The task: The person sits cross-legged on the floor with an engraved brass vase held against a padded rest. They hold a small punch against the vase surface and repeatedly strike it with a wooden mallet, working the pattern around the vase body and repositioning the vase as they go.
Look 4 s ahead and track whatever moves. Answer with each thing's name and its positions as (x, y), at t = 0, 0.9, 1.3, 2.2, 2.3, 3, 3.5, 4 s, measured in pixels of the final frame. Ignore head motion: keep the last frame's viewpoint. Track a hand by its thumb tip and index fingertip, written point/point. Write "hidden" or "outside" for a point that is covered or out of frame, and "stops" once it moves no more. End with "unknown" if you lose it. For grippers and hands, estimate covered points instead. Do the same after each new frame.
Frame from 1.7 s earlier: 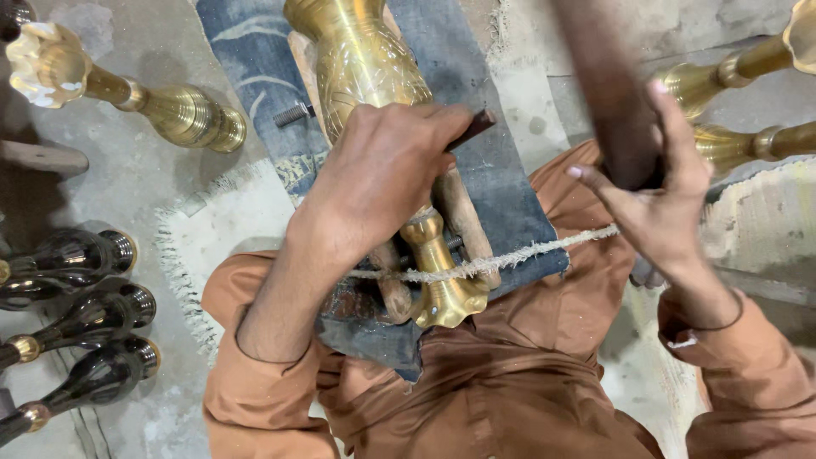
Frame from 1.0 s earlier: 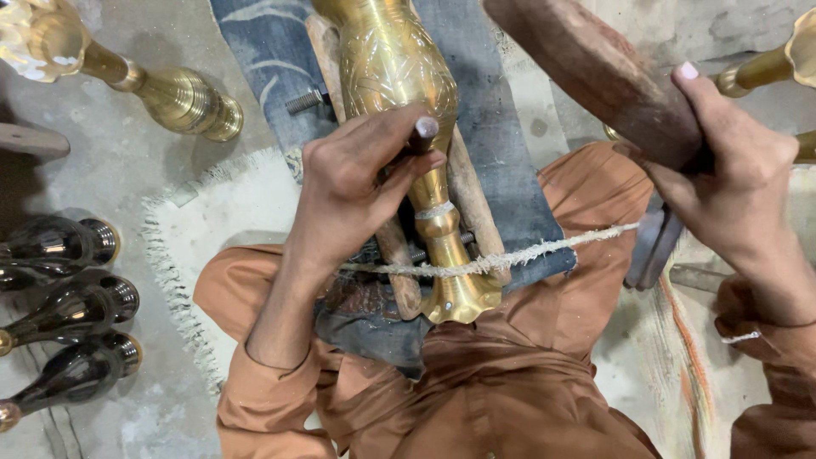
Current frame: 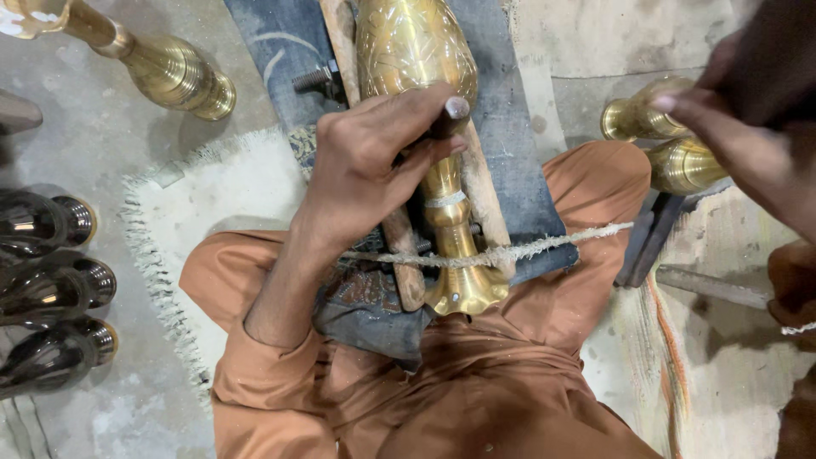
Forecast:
small metal punch: (447, 120) (459, 124) (487, 145) (481, 151) (480, 152) (466, 139) (428, 137) (389, 148)
dark wooden mallet stick: (771, 61) (754, 58) (756, 93) (562, 187) (592, 177) (797, 132) (685, 28) hidden
left hand: (456, 145)/(452, 105) (465, 152)/(469, 111) (472, 166)/(491, 133) (464, 175)/(506, 157) (472, 169)/(497, 135) (459, 164)/(481, 111) (437, 154)/(438, 123) (426, 143)/(405, 126)
right hand: (687, 106)/(701, 89) (655, 136)/(719, 67) (623, 156)/(700, 104) (642, 182)/(673, 155) (646, 183)/(687, 147) (696, 138)/(747, 75) (681, 95)/outside unknown

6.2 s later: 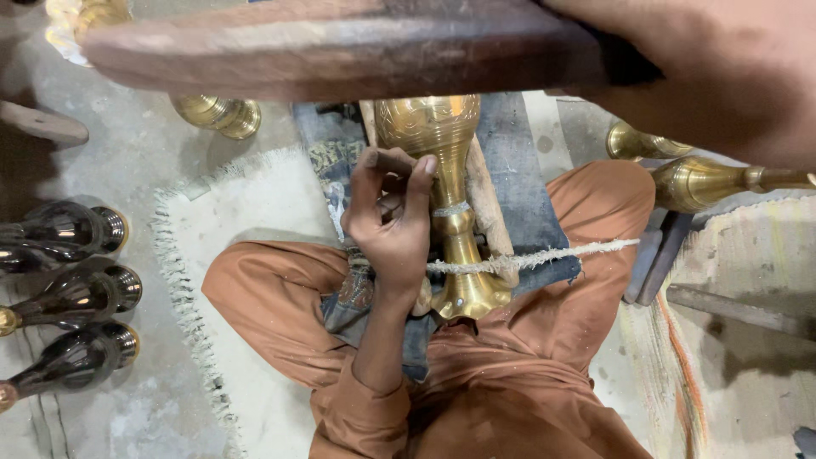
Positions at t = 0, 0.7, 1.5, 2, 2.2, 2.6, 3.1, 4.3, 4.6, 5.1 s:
engraved brass vase: (431, 125) (431, 125) (431, 125) (431, 125) (431, 125) (431, 125) (431, 125) (411, 123) (418, 125) (425, 125)
small metal punch: (393, 163) (392, 169) (409, 146) (458, 144) (476, 149) (464, 147) (471, 146) hidden hidden (461, 310)
dark wooden mallet stick: (376, 54) (484, 96) (605, 39) (542, 118) (565, 138) (558, 124) (565, 163) (594, 203) (590, 203) (573, 187)
left hand: (425, 161)/(405, 156) (421, 164)/(405, 156) (441, 157)/(415, 120) (466, 166)/(468, 113) (468, 172)/(486, 123) (469, 175)/(474, 130) (466, 171)/(481, 129) (448, 276)/(464, 251) (470, 310)/(481, 264) (453, 332)/(457, 293)
right hand: (561, 47)/outside (579, 52)/outside (653, 100)/(656, 7) (614, 147)/(656, 75) (600, 168)/(655, 116) (594, 160)/(639, 97) (594, 200)/(635, 151) (556, 259)/(584, 235) (552, 261)/(583, 233) (548, 258)/(585, 216)

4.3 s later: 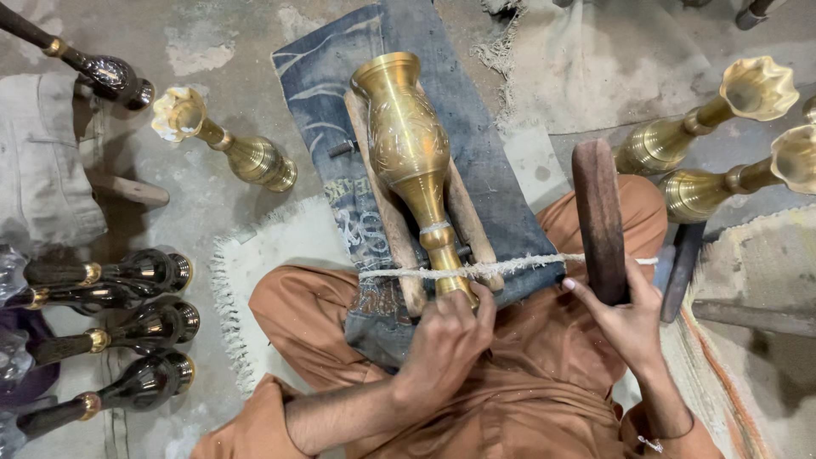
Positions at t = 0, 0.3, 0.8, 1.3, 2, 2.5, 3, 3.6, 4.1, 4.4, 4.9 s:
engraved brass vase: (413, 163) (414, 162) (413, 158) (419, 140) stops
small metal punch: hidden hidden (468, 324) (386, 194) (401, 203) (398, 207) (399, 215) (405, 207) (407, 226) (410, 219) (413, 221)
dark wooden mallet stick: (599, 223) (596, 224) (578, 211) (561, 174) (555, 112) (484, 117) (505, 163) (506, 121) (499, 178) (480, 140) (514, 131)
left hand: (462, 300)/(475, 275) (482, 329)/(488, 283) (462, 346)/(463, 307) (398, 199)/(386, 177) (421, 208)/(406, 185) (419, 207)/(399, 187) (415, 211)/(397, 204) (422, 208)/(403, 188) (422, 212)/(408, 195) (421, 216)/(408, 202) (424, 220)/(411, 207)
right hand: (569, 280)/(595, 255) (566, 282)/(594, 254) (562, 280)/(594, 237) (613, 242)/(622, 179) (630, 177)/(653, 111) (614, 166)/(610, 111) (613, 170)/(585, 113) (630, 173)/(610, 126) (612, 167)/(585, 124) (593, 165)/(574, 92) (615, 198)/(597, 144)

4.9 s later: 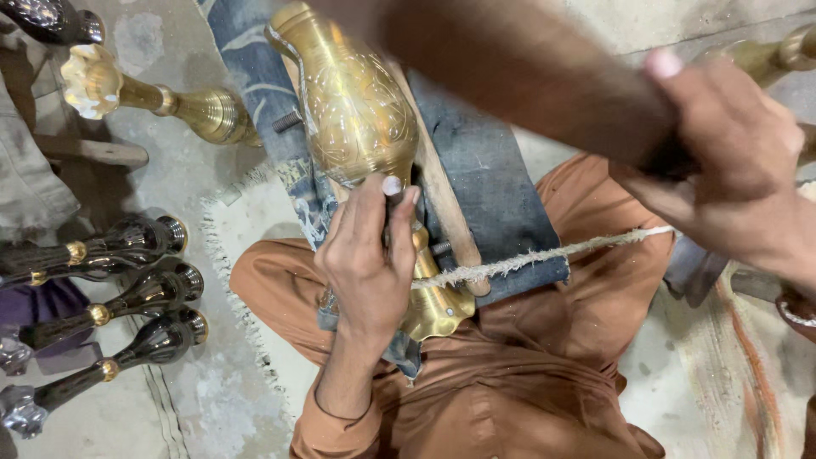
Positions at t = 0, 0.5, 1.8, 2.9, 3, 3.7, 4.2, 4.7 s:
small metal punch: (390, 200) hidden (372, 180) (421, 154) (424, 147) (430, 148) (436, 155) (436, 157)
dark wooden mallet stick: (523, 70) (491, 166) (561, 110) (528, 114) (672, 44) (655, 52) (565, 114) (691, 45)
left hand: (403, 197)/(386, 184) (412, 206)/(402, 199) (404, 199)/(376, 150) (425, 173)/(420, 143) (425, 174)/(419, 128) (432, 176)/(433, 129) (440, 183)/(442, 145) (441, 184)/(441, 134)
right hand: (651, 157)/(631, 94) (633, 153)/(598, 129) (654, 146)/(673, 94) (644, 119)/(679, 55) (634, 125)/(700, 25) (653, 147)/(660, 69) (668, 142)/(706, 62) (659, 145)/(730, 46)

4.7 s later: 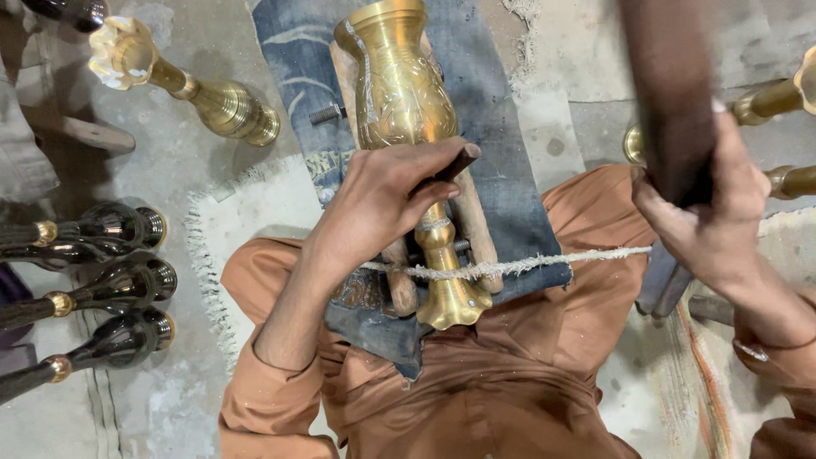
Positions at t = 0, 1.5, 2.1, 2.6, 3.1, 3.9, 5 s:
small metal punch: (454, 166) (447, 182) (438, 186) (445, 162) (448, 169) (430, 179) (421, 174)
dark wooden mallet stick: (671, 96) (593, 131) (537, 171) (535, 142) (583, 117) (527, 145) (583, 84)
left hand: (456, 190)/(461, 145) (448, 207)/(452, 168) (442, 206)/(437, 181) (453, 187)/(449, 136) (453, 191)/(453, 148) (439, 193)/(425, 159) (434, 190)/(414, 155)
right hand: (639, 176)/(703, 99) (633, 180)/(676, 122) (645, 198)/(632, 157) (615, 191)/(608, 138) (633, 168)/(678, 113) (642, 170)/(630, 107) (642, 166)/(627, 97)

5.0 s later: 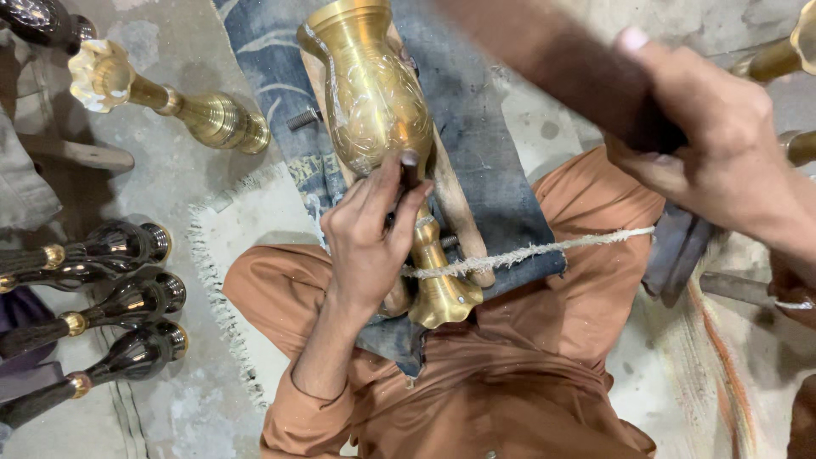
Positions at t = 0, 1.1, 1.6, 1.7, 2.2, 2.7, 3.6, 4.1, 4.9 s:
small metal punch: (408, 171) (265, 93) (297, 29) (301, 24) (300, 16) (424, 150) (431, 158) (390, 179) (463, 153)
dark wooden mallet stick: (567, 64) (569, 193) (534, 256) (529, 256) (540, 251) (571, 161) (645, 95) (508, 143) (592, 111)
left hand: (423, 185)/(399, 152) (291, 100)/(259, 58) (330, 21)/outside (331, 24)/outside (326, 36)/outside (436, 172)/(430, 120) (427, 175)/(428, 144) (409, 173)/(392, 163) (445, 167)/(458, 136)
right hand: (637, 144)/(613, 74) (566, 286)/(572, 256) (531, 343)/(518, 287) (529, 342)/(517, 287) (534, 333)/(519, 292) (578, 273)/(591, 223) (631, 165)/(694, 86) (666, 149)/(618, 105) (599, 182)/(651, 118)

